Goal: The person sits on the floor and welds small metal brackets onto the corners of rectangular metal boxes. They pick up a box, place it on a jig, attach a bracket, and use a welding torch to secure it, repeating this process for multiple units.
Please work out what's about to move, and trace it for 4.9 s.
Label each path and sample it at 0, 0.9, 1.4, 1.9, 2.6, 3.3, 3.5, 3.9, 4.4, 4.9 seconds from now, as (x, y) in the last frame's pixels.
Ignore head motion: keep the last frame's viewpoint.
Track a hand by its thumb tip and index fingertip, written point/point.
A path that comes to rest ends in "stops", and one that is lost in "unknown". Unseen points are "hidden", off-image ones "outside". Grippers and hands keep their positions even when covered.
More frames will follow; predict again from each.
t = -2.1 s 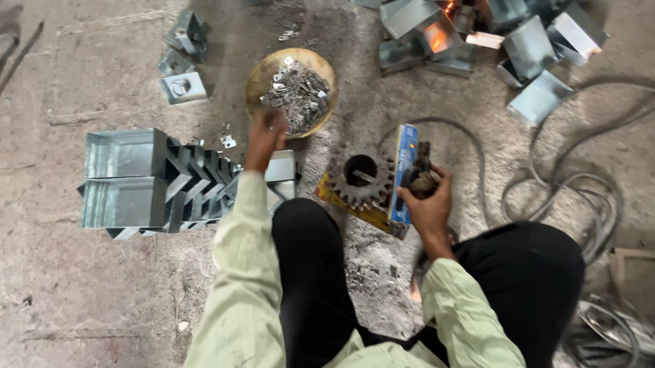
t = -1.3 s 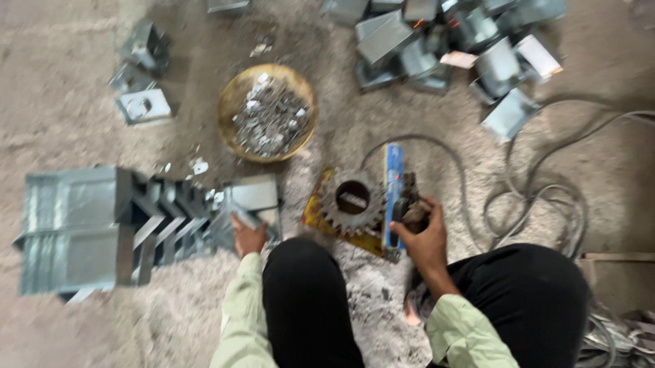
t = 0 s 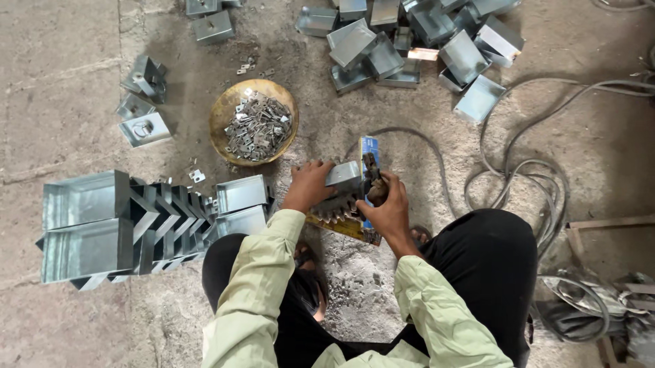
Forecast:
rectangular galvanized metal box: (336, 184) (318, 192) (318, 192) (318, 192) (325, 179) (313, 162) stops
left hand: (335, 191)/(332, 165) (253, 137)/(254, 132) (258, 134)/(258, 127) (256, 130)/(254, 129) (334, 181)/(320, 152) (315, 159)/(318, 160) (314, 163)/(321, 165) (318, 165)/(322, 172) stops

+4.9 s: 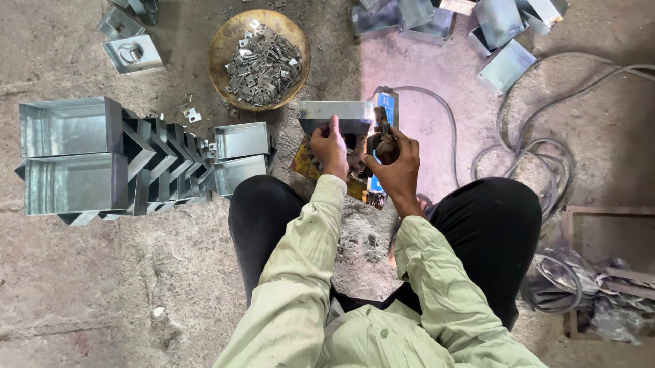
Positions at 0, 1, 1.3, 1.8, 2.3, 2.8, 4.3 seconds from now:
rectangular galvanized metal box: (336, 117) (334, 126) (324, 121) (338, 135) (346, 133) (346, 133) (337, 119)
black welding torch with cable: (384, 140) (392, 137) (397, 135) (387, 138) (385, 139) stops
left hand: (334, 116)/(337, 128) (347, 117)/(339, 112) (336, 135)/(339, 132) (343, 123)/(347, 114) (310, 90)/(312, 77) (311, 88)/(309, 71) (331, 117)/(337, 119)
right hand: (368, 158)/(393, 128) (380, 154)/(404, 129) (386, 150)/(408, 130) (372, 156)/(395, 128) (370, 157)/(392, 129) (371, 158)/(391, 127) (372, 160)/(394, 133)

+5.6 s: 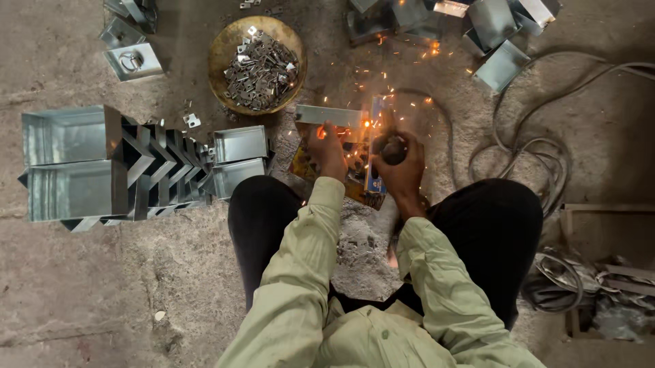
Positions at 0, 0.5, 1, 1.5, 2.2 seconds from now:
rectangular galvanized metal box: (332, 123) outside hidden hidden hidden
black welding torch with cable: (390, 141) (396, 142) (426, 147) (435, 146) (440, 142)
left hand: (328, 123)/(329, 121) outside (367, 187)/(377, 182) (364, 202)/(365, 204) (396, 175)/(399, 174)
right hand: (376, 156)/(398, 133) (386, 153)/(410, 137) (419, 139)/(439, 130) (430, 141)/(448, 135) (433, 141)/(453, 131)

